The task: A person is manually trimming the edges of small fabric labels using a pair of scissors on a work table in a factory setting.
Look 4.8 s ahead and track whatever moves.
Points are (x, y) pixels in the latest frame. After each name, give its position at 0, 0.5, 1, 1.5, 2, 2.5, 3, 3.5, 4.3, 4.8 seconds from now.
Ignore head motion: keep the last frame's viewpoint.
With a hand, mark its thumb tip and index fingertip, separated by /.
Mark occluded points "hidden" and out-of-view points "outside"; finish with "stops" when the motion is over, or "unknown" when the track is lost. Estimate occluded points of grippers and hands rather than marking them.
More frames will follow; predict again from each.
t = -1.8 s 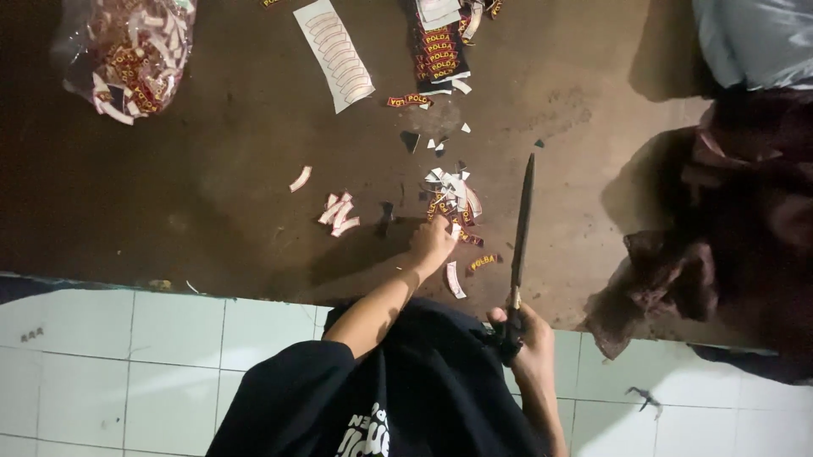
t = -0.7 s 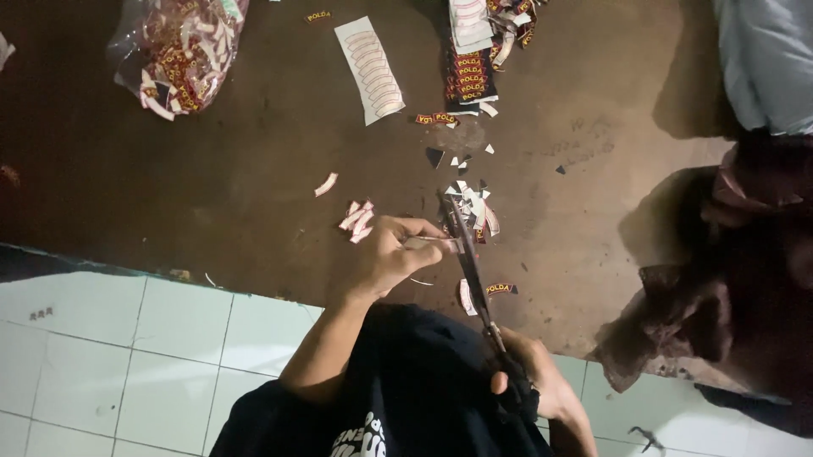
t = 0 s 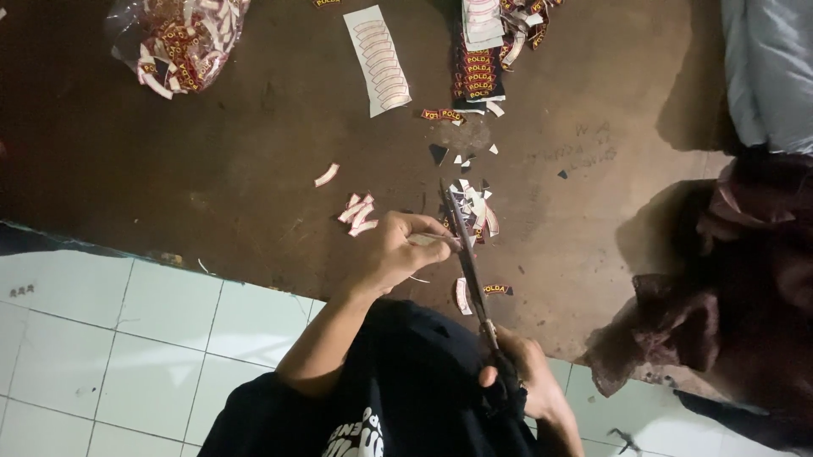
large black scissors: (480, 307) (482, 308) (595, 235) (619, 254) (532, 262) (474, 295) (475, 294) (480, 293) (482, 287) (485, 285)
small curved fabric label: (434, 239) (432, 237) (479, 285) (483, 258) (448, 216) (447, 213) (446, 211) (457, 217) (463, 227) (472, 248)
left hand: (451, 249)/(460, 247) (452, 247)/(468, 237) (473, 289)/(483, 243) (478, 284)/(490, 271) (451, 233)/(459, 227) (445, 230)/(422, 199) (443, 231)/(423, 205) (455, 241)/(429, 216) (456, 244)/(443, 221) (464, 237)/(470, 232)
right hand: (481, 368)/(495, 363) (478, 362)/(496, 365) (490, 295)/(513, 299) (529, 275)/(528, 292) (525, 348)/(492, 325) (483, 364)/(483, 359) (477, 363)/(489, 361) (473, 351)/(481, 347) (463, 339)/(484, 342) (477, 352)/(489, 348)

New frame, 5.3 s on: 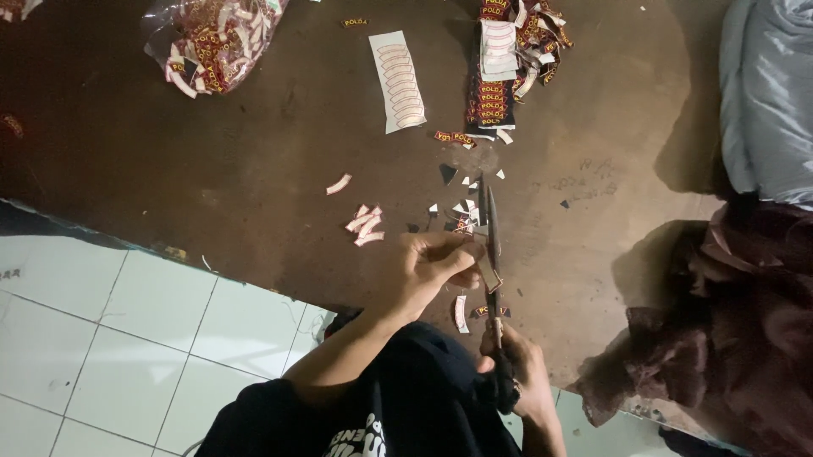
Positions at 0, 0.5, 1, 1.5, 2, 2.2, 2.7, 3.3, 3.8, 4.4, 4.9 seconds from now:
large black scissors: (494, 300) (497, 298) (500, 297) (499, 323) (495, 317) (495, 317) (493, 317) (494, 317) (495, 314) (502, 302) (528, 294)
small curved fabric label: (486, 267) (492, 274) (493, 268) (468, 262) (463, 267) (463, 267) (461, 267) (461, 270) (461, 268) (465, 266) (470, 240)
left hand: (476, 250)/(486, 245) (480, 253)/(491, 260) (485, 255)/(492, 264) (478, 249)/(480, 252) (473, 257)/(476, 261) (472, 257)/(474, 263) (469, 258)/(478, 260) (470, 259)/(476, 262) (470, 257)/(477, 260) (476, 253)/(485, 251) (464, 258)/(472, 242)
right hand: (476, 359)/(477, 343) (474, 349)/(486, 350) (475, 343)/(498, 355) (501, 394)/(506, 385) (493, 379)/(504, 381) (493, 383)/(503, 381) (496, 386)/(500, 382) (495, 389)/(501, 383) (489, 380)/(500, 377) (490, 356)/(501, 366) (505, 341)/(510, 351)

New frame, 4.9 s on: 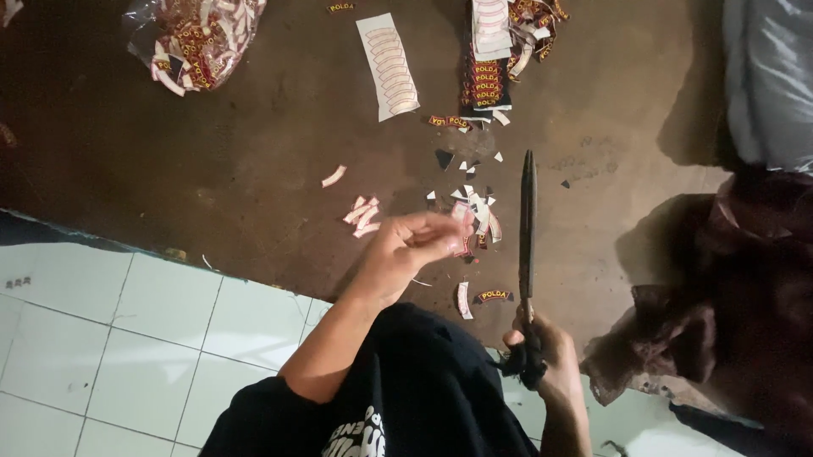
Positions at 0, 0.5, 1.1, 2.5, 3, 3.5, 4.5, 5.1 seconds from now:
large black scissors: (527, 279) (527, 283) (531, 287) (494, 330) (491, 329) (487, 330) (515, 314) (500, 314)
small curved fabric label: (462, 228) (401, 190) (378, 202) stops
small curved fabric label: (462, 301) (462, 301) (462, 301) (454, 261) (456, 262) (455, 262) (456, 241) (450, 238)
left hand: (458, 247)/(465, 230) (409, 213)/(406, 180) (457, 290)/(469, 272) (460, 269)/(460, 262) (460, 270)/(466, 270) (459, 269)/(463, 272) (451, 238)/(464, 238) (445, 233)/(447, 229)
right hand: (506, 328)/(511, 337) (509, 333)/(513, 332) (503, 315)/(511, 342) (494, 389)/(495, 386) (501, 391)/(501, 386) (487, 385)/(497, 387) (496, 366)/(501, 376) (489, 365)/(492, 371)

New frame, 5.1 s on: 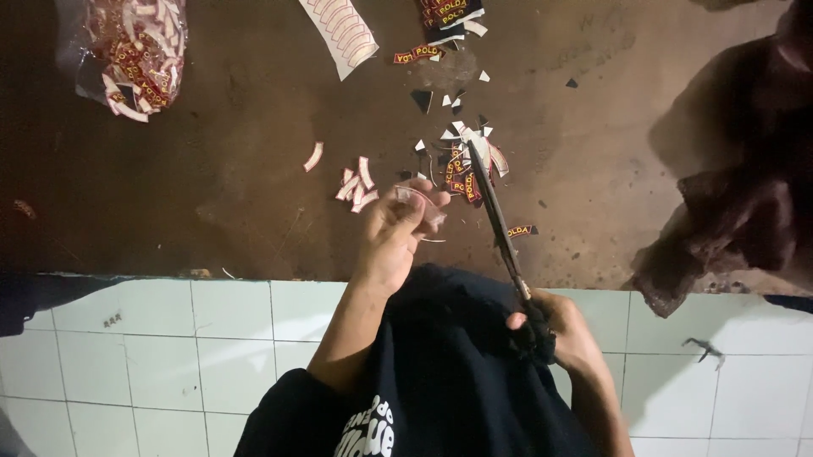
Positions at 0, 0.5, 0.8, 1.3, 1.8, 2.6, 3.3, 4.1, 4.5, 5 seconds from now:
large black scissors: (512, 264) (505, 265) (496, 267) (483, 279) (482, 278) (480, 277) (487, 272) (487, 284) stops
small curved fabric label: (423, 203) (417, 215) (417, 201) (423, 221) (427, 227) (428, 229) (426, 227) (424, 194) (433, 195) (435, 196)
left hand: (419, 198)/(423, 191) (439, 220)/(427, 180) (425, 209)/(420, 188) (425, 214)/(428, 203) (433, 215)/(440, 208) (434, 215)/(441, 209) (431, 211)/(441, 201) (433, 215)/(423, 197) (432, 218)/(428, 196) (434, 222)/(416, 183)
right hand: (508, 323)/(516, 326) (500, 325)/(511, 327) (498, 326)/(517, 332) (494, 346)/(506, 333) (490, 337)/(507, 335) (493, 340)/(505, 332) (489, 326)/(507, 325) (501, 346)/(511, 336) (496, 345)/(512, 336) (491, 340)/(506, 335)

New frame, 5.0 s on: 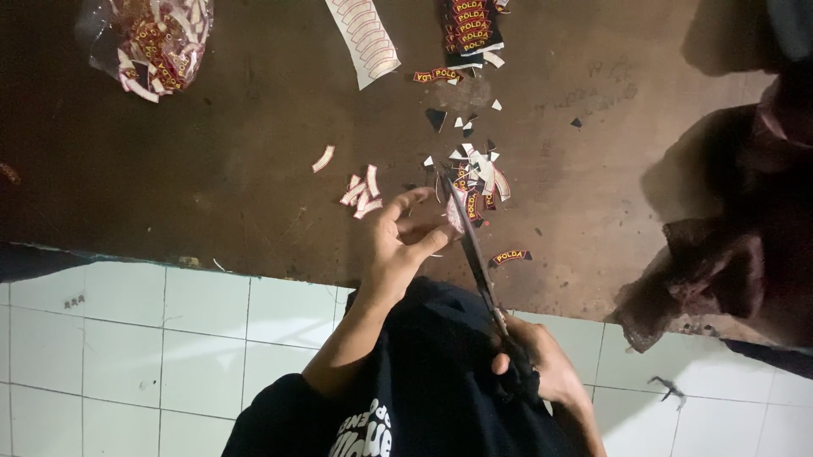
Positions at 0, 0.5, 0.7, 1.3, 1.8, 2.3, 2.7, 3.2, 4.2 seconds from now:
large black scissors: (489, 296) (488, 291) (486, 290) (489, 285) (490, 285) (493, 288) (497, 285) (516, 276) (569, 281)
small curved fabric label: (455, 211) (453, 209) (454, 210) (465, 225) (469, 234) (477, 247) (481, 251) (471, 243) (377, 202)
left hand: (452, 235)/(437, 196) (452, 232)/(441, 196) (455, 234)/(446, 207) (464, 241)/(445, 223) (453, 227)/(458, 217) (464, 231)/(472, 224) (465, 234)/(473, 223) (457, 229)/(463, 220) (510, 252)/(514, 244)
right hand: (493, 355)/(503, 352) (490, 349)/(507, 350) (490, 352)/(502, 348) (490, 347)/(504, 342) (490, 343)/(494, 340) (491, 345)/(500, 342) (489, 342)/(505, 339) (499, 322)/(510, 328) (536, 316)/(546, 344)

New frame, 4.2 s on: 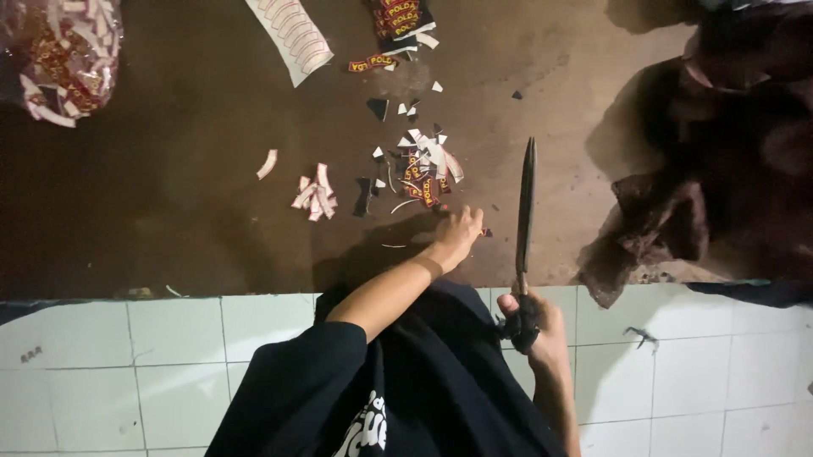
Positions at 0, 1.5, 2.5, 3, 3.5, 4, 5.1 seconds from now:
large black scissors: (523, 254) (468, 264) (457, 271) (454, 275) (458, 273) (457, 278) (448, 284)
curved POLDA fabric label: (475, 231) (402, 185) (387, 186) (382, 203) (385, 215) (389, 225) (390, 234)
left hand: (472, 232)/(474, 224) (402, 202)/(417, 175) (390, 197)/(393, 177) (386, 200)/(390, 189) (394, 207)/(405, 207) (392, 211)/(401, 205) (399, 213)/(405, 215)
right hand: (496, 293)/(511, 319) (471, 323)/(461, 307) (464, 334)/(473, 327) (459, 332)/(481, 333) (461, 332)/(465, 331) (459, 337)/(461, 331) (467, 349)/(468, 339)

